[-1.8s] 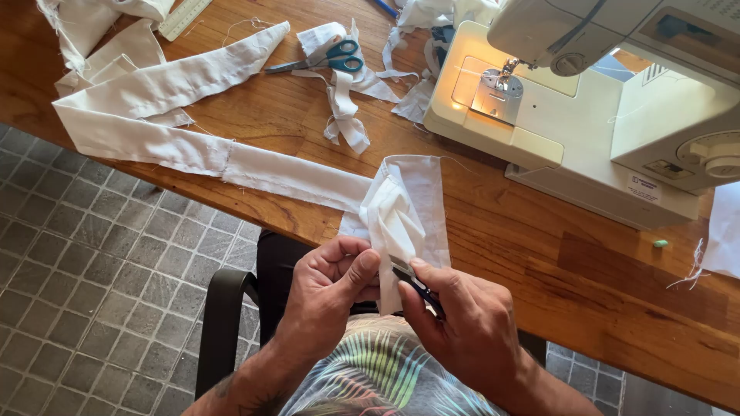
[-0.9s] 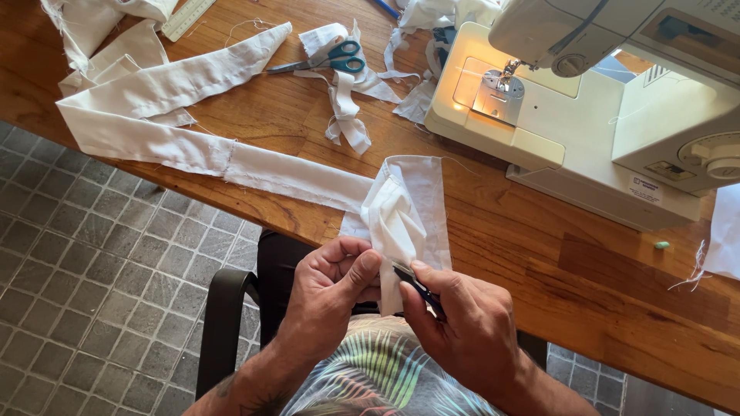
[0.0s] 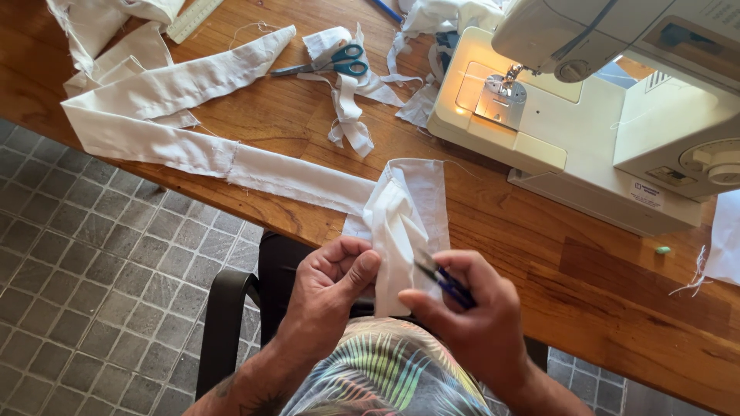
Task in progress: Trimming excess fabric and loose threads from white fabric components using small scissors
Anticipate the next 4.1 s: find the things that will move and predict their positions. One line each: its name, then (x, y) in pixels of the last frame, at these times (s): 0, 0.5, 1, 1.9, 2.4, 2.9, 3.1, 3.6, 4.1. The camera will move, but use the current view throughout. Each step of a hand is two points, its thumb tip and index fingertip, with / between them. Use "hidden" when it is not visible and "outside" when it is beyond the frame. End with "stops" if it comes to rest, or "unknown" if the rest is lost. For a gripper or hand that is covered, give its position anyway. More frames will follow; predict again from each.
blue-handled thread snips: (443, 281) (426, 261) (434, 269) (445, 305) (415, 306) stops
left hand: (374, 258)/(379, 258) (408, 280)/(390, 273) (399, 272)/(395, 273) (389, 269)/(384, 266) (393, 282)/(388, 279) stops
right hand: (402, 298)/(429, 273) (404, 263)/(405, 274) (407, 267)/(413, 281) (453, 304)/(439, 285) (422, 299)/(418, 338) stops

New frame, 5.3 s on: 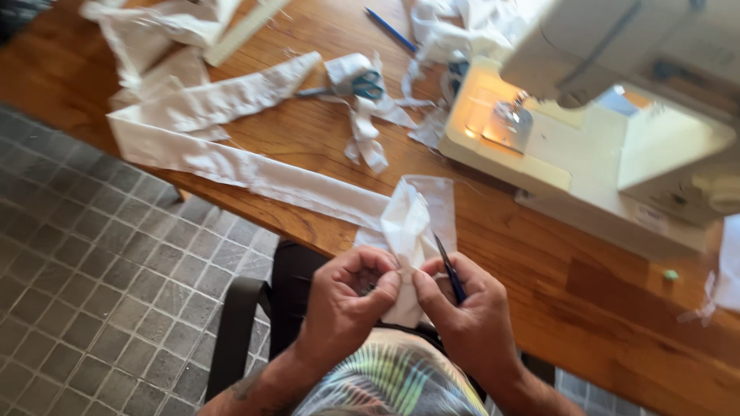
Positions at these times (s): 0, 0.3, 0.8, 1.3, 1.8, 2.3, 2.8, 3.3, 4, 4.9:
blue-handled thread snips: (450, 272) (440, 266) (446, 265) (442, 277) (442, 285) (424, 300) (417, 306) (416, 294) (415, 288) (424, 289)
left hand: (398, 275)/(393, 279) (404, 279)/(402, 274) (409, 275)/(403, 275) (415, 280)/(403, 281) (407, 267)/(399, 267) (402, 265)/(400, 261) (399, 258)/(396, 254) (390, 265)/(384, 264) (397, 276)/(393, 270) (396, 277)/(393, 277)
right hand: (418, 277)/(425, 289) (413, 277)/(419, 287) (420, 273)/(424, 281) (423, 279)/(428, 277) (432, 298)/(437, 277) (433, 296)/(410, 317) (421, 310)/(386, 316) (419, 294)/(415, 321) (415, 287)/(421, 320) (424, 288)/(436, 318)

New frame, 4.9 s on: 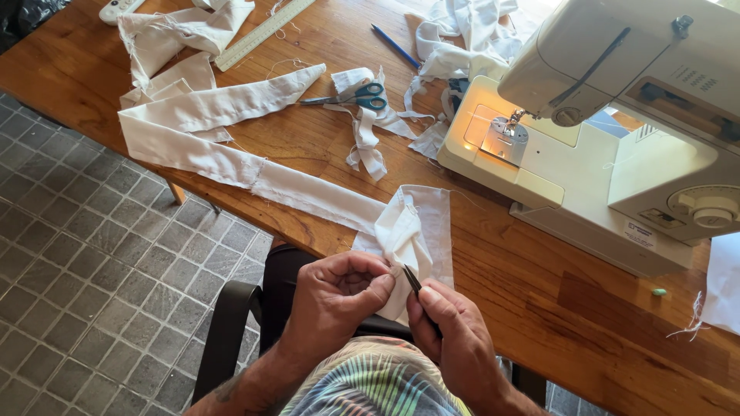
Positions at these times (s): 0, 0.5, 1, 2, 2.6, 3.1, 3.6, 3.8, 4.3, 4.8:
blue-handled thread snips: (419, 294) (413, 293) (419, 291) (411, 290) (408, 288) (407, 288) (407, 288) (406, 289) (405, 287) (440, 278)
right hand: (419, 292)/(429, 322) (413, 293)/(420, 330) (421, 290)/(421, 325) (414, 293)/(415, 325) (409, 294)/(415, 325) (407, 296)/(416, 322) (407, 296)/(418, 323) (407, 296)/(416, 322) (408, 292)/(413, 321) (411, 281)/(416, 262)

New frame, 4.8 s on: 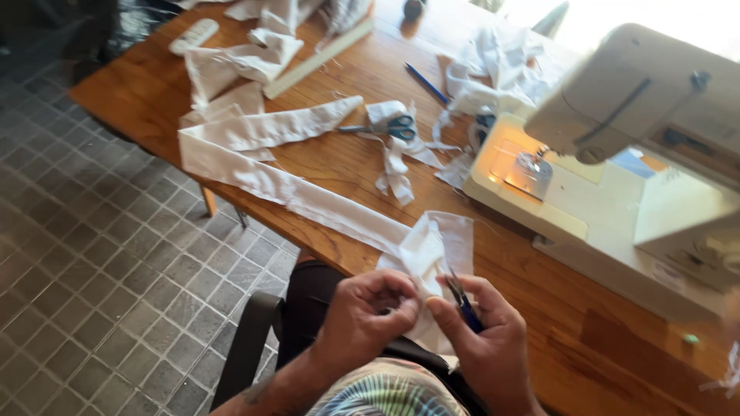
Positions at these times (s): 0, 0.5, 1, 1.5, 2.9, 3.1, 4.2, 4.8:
blue-handled thread snips: (462, 303) (463, 291) (449, 302) (455, 298) (463, 316) (434, 326) (429, 314) (431, 317)
right hand: (433, 303)/(439, 286) (443, 290)/(443, 296) (430, 300)/(434, 302) (434, 297)/(434, 300) (457, 325)/(455, 332) (439, 321)/(428, 348) (430, 312)/(430, 347) (437, 310)/(427, 346)

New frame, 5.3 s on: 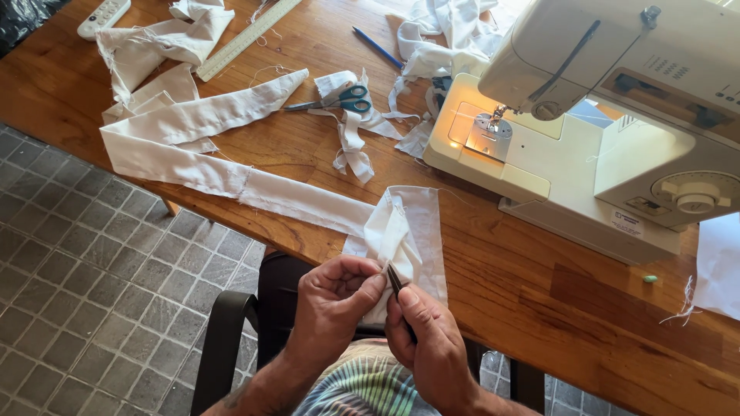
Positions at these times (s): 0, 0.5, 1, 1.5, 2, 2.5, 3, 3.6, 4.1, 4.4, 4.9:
blue-handled thread snips: (400, 297) (399, 295) (400, 299) (399, 301) (421, 276) (415, 297) (442, 265) (433, 263) (439, 258) (444, 263) (414, 284)
folded white fabric piece: (388, 250) (389, 250) (389, 250) (389, 252) (388, 255) (404, 261) (404, 254) (404, 251) stops
left hand: (382, 279)/(380, 277) (380, 277)/(376, 275) (380, 277)/(375, 277) (366, 270)/(363, 268) (382, 281)/(379, 280) (407, 245)/(399, 253) (397, 215)/(391, 217) (404, 262)/(402, 256) (400, 260)/(399, 255) stops
right hand: (405, 291)/(398, 326) (405, 291)/(398, 326) (404, 296)/(397, 329) (404, 308)/(411, 339) (392, 279)/(393, 279) (389, 297)/(391, 281) (419, 264)/(425, 265) (407, 266)/(410, 267) (418, 258)/(418, 256) (449, 270)/(439, 287) (421, 280)/(418, 314)

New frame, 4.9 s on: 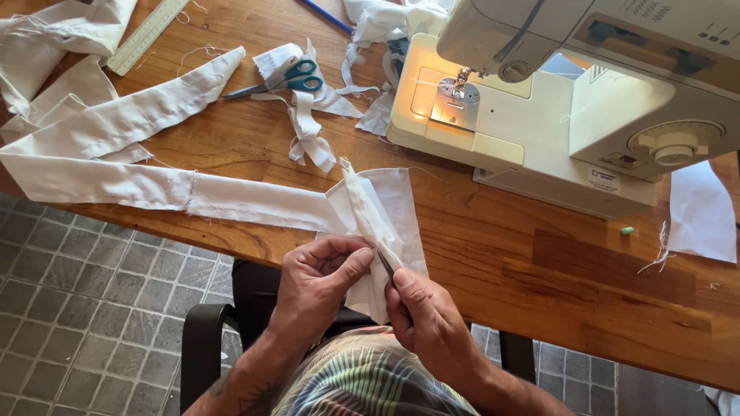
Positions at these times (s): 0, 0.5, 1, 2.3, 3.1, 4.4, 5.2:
blue-handled thread snips: (392, 278) (392, 278) (392, 272) (400, 268) (423, 254) (398, 269) (398, 269)
left hand: (369, 255)/(368, 251) (366, 254)/(366, 248) (370, 253)/(370, 249) (364, 254)/(365, 248) (374, 265)/(371, 269) (380, 261)/(376, 257) (379, 261)/(376, 258)
right hand: (398, 272)/(399, 308) (397, 270)/(398, 310) (400, 267)/(400, 308) (404, 273)/(406, 306) (397, 255)/(400, 258) (405, 274)/(410, 315) (405, 274)/(412, 317)

